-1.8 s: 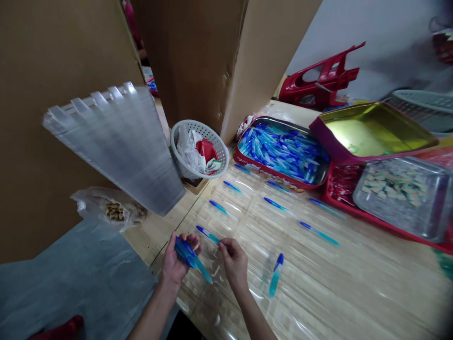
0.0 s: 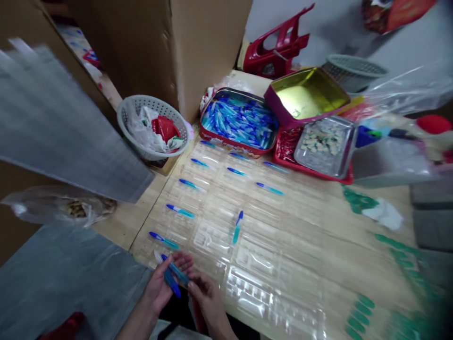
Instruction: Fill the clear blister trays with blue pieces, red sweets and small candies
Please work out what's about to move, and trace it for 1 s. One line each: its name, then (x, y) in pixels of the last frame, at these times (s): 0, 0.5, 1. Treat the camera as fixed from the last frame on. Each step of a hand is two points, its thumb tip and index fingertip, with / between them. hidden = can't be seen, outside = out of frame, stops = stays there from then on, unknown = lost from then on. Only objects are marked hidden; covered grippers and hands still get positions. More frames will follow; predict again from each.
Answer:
bunch of blue pens: (171, 274) (173, 257) hidden
left hand: (173, 254)/(182, 253) (178, 234)/(186, 239) (208, 224)/(206, 234)
right hand: (189, 281)/(188, 280) (224, 267)/(218, 264) (233, 257)/(228, 255)

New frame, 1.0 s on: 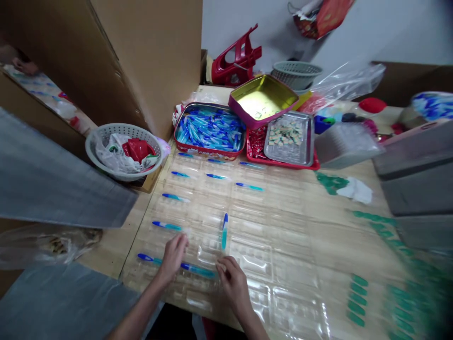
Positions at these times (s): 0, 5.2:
left hand: (188, 235)/(188, 245) (216, 302)/(217, 300)
right hand: (220, 264)/(215, 262) (324, 334)/(312, 314)

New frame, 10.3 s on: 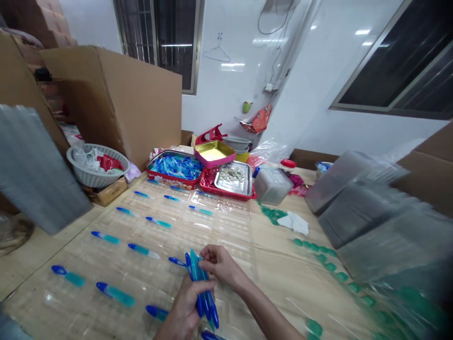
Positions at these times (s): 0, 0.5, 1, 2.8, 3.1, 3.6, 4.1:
bunch of blue pens: (202, 288) (176, 267) (178, 271) hidden hidden (202, 272) (200, 257)
blue and teal pen: hidden hidden hidden (212, 264) (239, 217) (235, 219) (235, 219)
left hand: (214, 281)/(206, 275) (186, 253)/(182, 255) (189, 258)/(185, 260) unknown
right hand: (198, 265)/(201, 261) (214, 224)/(215, 225) (202, 232)/(204, 231) (222, 241)/(221, 237) (252, 213)/(253, 216) (219, 236)/(219, 234) (212, 264)/(215, 263)

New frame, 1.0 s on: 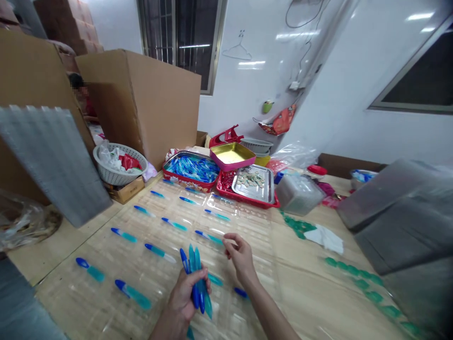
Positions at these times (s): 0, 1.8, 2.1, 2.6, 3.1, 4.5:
bunch of blue pens: (197, 280) hidden hidden (222, 284) (218, 267) (201, 176)
blue and teal pen: hidden (231, 276) (260, 226) (255, 228) stops
right hand: (221, 240)/(224, 239) (247, 253)/(244, 249) (279, 224)/(279, 228) (242, 247)/(240, 244) (235, 278)/(237, 277) (269, 208)/(273, 206)

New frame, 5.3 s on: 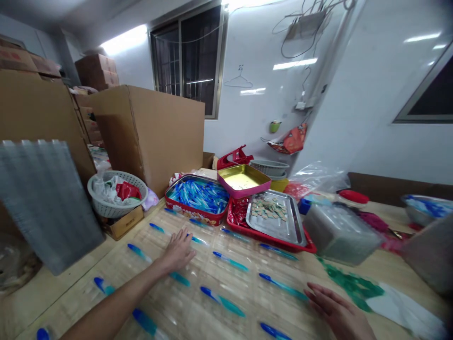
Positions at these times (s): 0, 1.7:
left hand: (194, 253)/(192, 235) (179, 241)/(172, 229)
right hand: (311, 291)/(313, 285) (324, 306)/(324, 302)

